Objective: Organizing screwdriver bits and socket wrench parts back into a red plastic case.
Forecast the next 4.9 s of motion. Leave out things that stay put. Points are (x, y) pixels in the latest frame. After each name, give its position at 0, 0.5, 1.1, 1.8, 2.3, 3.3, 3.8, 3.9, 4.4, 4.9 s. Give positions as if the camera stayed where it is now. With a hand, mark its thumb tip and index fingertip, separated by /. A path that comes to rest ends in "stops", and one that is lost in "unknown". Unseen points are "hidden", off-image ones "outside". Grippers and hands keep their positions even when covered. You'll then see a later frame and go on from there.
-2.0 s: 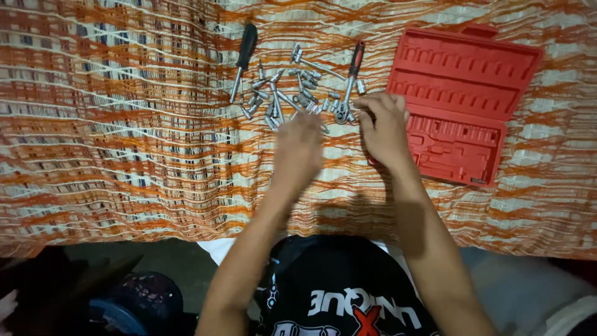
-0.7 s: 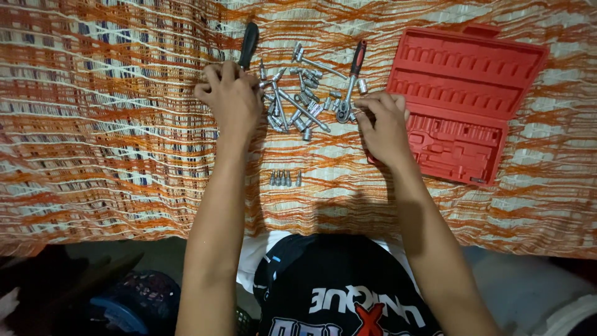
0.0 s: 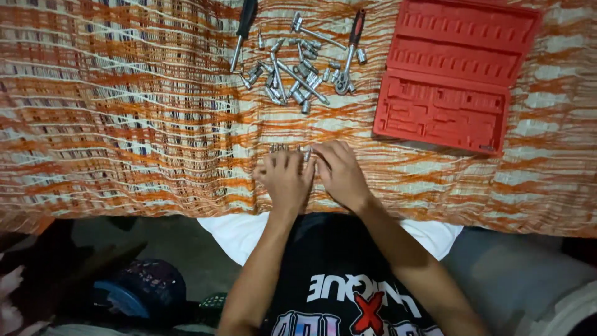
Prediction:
red plastic case: (455, 77) (455, 77) (455, 77) (455, 77) (446, 89) (424, 126) (417, 125) stops
silver bit socket: (307, 155) (301, 158) (304, 152) (370, 149) (425, 147) (386, 116) (369, 103) (369, 102) (367, 105) hidden
left hand: (311, 160)/(300, 159) (290, 167)/(287, 139) (294, 158)/(291, 137) (318, 115)/(312, 99) (375, 134)/(366, 109) (364, 115)/(362, 97) (360, 105)/(359, 95) (363, 108)/(361, 97) (362, 108)/(360, 93) (296, 164)/(301, 144)
right hand: (319, 160)/(316, 145) (301, 168)/(304, 154) (308, 163)/(308, 143) (313, 155)/(312, 146) (419, 157)/(425, 144) (370, 111)/(373, 99) (375, 109)/(379, 99) (374, 108)/(378, 99) (382, 103)/(381, 97) (362, 115)/(363, 108)

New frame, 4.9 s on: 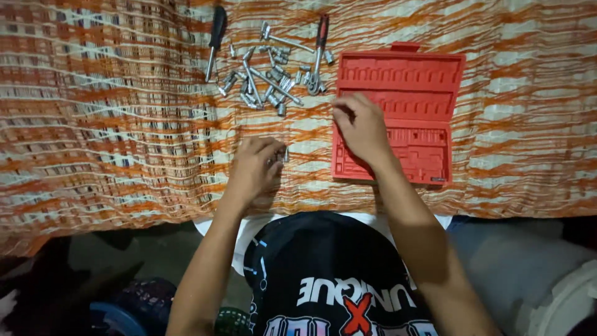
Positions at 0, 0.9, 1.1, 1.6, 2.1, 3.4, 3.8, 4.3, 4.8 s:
silver bit socket: (285, 155) (351, 108) (350, 106) (350, 104) (348, 104) stops
silver bit socket: (269, 158) (269, 158) (269, 158) (269, 158) (269, 158) (269, 158) (315, 131) (369, 98) (356, 102)
left hand: (277, 164)/(280, 143) (352, 119)/(354, 96) (352, 120)/(353, 94) (313, 123)/(307, 104) (239, 139)/(235, 126) (264, 170)/(264, 149) (314, 141)/(311, 114) (336, 121)/(330, 91) (335, 124)/(328, 100)
right hand: (335, 111)/(336, 104) (368, 109)/(367, 98) (362, 108)/(361, 100) (350, 109)/(359, 107) (348, 109)/(360, 110) (313, 127)/(315, 121) (323, 133)/(319, 123) (370, 101)/(371, 90) (355, 103)/(354, 85)

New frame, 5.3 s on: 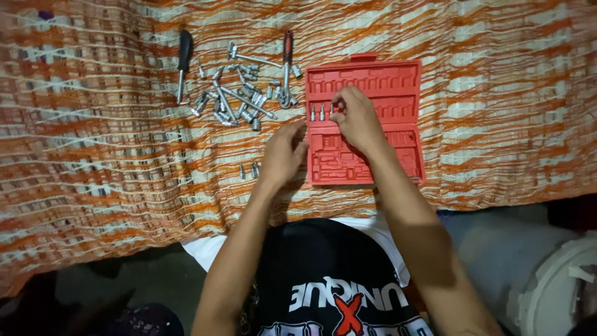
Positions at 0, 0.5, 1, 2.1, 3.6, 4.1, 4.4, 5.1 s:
silver bit socket: (243, 172) (243, 172) (245, 169) (351, 102) (339, 111) stops
silver bit socket: (254, 172) (254, 172) (254, 172) (254, 172) (254, 172) (253, 158) (290, 159) (354, 101)
left hand: (305, 143)/(300, 121) (233, 180)/(234, 163) (245, 178)/(241, 160) (312, 146)/(307, 121) (241, 173)/(240, 158) (258, 173)/(252, 152) (290, 167)/(285, 144) (315, 148)/(312, 120)
right hand: (332, 117)/(337, 104) (324, 113)/(327, 100) (304, 137)/(303, 126) (351, 107)/(350, 95) (341, 112)/(343, 100) (309, 139)/(311, 134) (296, 161)/(294, 149) (349, 106)/(351, 94)

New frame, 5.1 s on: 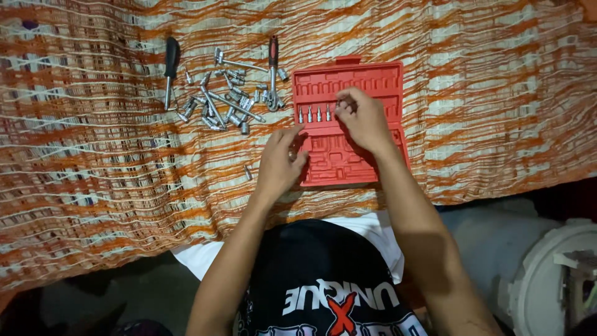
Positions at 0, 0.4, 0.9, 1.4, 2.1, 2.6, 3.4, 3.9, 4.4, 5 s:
silver bit socket: (342, 106) (339, 108) (339, 115) (338, 116) (326, 116) stops
silver bit socket: (248, 174) (248, 174) (248, 174) (248, 174) (250, 173) (294, 158) (353, 110) (346, 117) (339, 116) hidden
left hand: (306, 153)/(302, 125) (307, 156)/(299, 125) (306, 157)/(298, 127) (240, 160)/(238, 146) (253, 176)/(250, 162) (295, 166)/(295, 139) (308, 160)/(302, 132) (304, 158)/(298, 132) (302, 158)/(296, 133) (256, 157)/(249, 143)
right hand: (337, 111)/(339, 99) (339, 112)/(340, 102) (341, 114)/(344, 99) (343, 111)/(346, 103) (304, 143)/(303, 131) (303, 164)/(301, 148) (348, 110)/(350, 100) (345, 121)/(348, 97) (344, 120)/(351, 92) (328, 126)/(332, 104)

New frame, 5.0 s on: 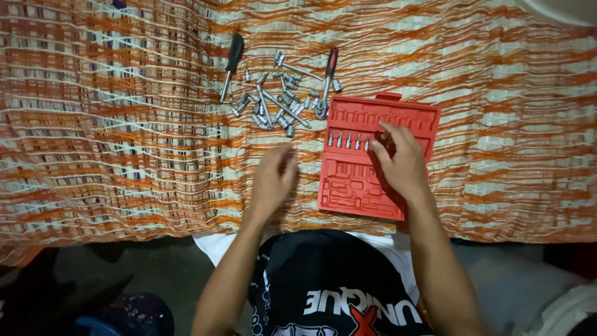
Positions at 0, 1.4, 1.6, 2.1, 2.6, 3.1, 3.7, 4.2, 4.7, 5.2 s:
red plastic case: (377, 158) (377, 158) (377, 158) (411, 144) stops
silver bit socket: (235, 111) (250, 120) (254, 132) (238, 134) (239, 125) (261, 154) (281, 149) (290, 154) (262, 162) (261, 169)
silver bit socket: hidden hidden hidden (230, 111) (230, 111) (230, 111) (230, 111) (226, 108) (253, 163) (253, 172)
left hand: (295, 161)/(290, 146) (250, 126)/(246, 122) (254, 138)/(255, 130) (238, 135)/(237, 134) (242, 134)/(242, 127) (259, 157)/(261, 149) (277, 155)/(272, 150) (234, 116)/(227, 113) (253, 167)/(250, 157) (259, 181)/(256, 158)
right hand: (373, 143)/(381, 122) (383, 154)/(390, 137) (352, 151)/(357, 133) (346, 160)/(345, 150) (284, 158)/(281, 144) (269, 150)/(265, 140) (286, 146)/(286, 144) (298, 143)/(296, 145) (262, 173)/(261, 156) (265, 177)/(261, 156)

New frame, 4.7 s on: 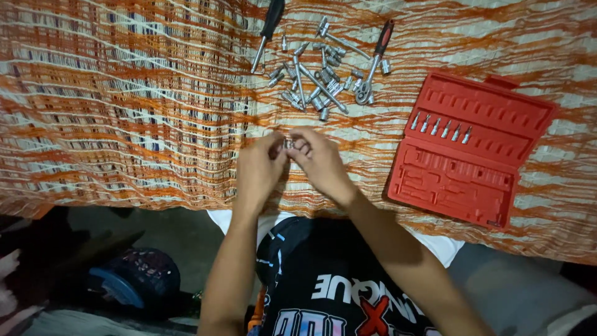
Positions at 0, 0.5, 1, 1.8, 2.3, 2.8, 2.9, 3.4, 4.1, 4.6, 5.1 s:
silver bit socket: (286, 144) (285, 154) (285, 149) (296, 151) stops
silver bit socket: (275, 81) (275, 81) (275, 81) (275, 81) (275, 81) (277, 73) (280, 77) (296, 98) (291, 150) (289, 151) (290, 155)
left hand: (282, 146)/(279, 135) (285, 161)/(285, 136) (283, 157)/(281, 143) (277, 81)/(271, 70) (276, 75)/(271, 70) (272, 68)/(270, 62) (276, 69)/(275, 59) (293, 101)/(294, 100) (292, 146)/(293, 142) (294, 141)/(291, 136) (281, 147)/(280, 138)
right hand: (290, 153)/(290, 134) (292, 158)/(291, 135) (289, 158)/(294, 148) (323, 160)/(328, 143) (331, 155)/(334, 144) (336, 155)/(338, 146) (337, 154)/(339, 146) (334, 152)/(336, 145) (350, 140)/(349, 132) (354, 82)/(354, 74) (355, 87)/(329, 66)

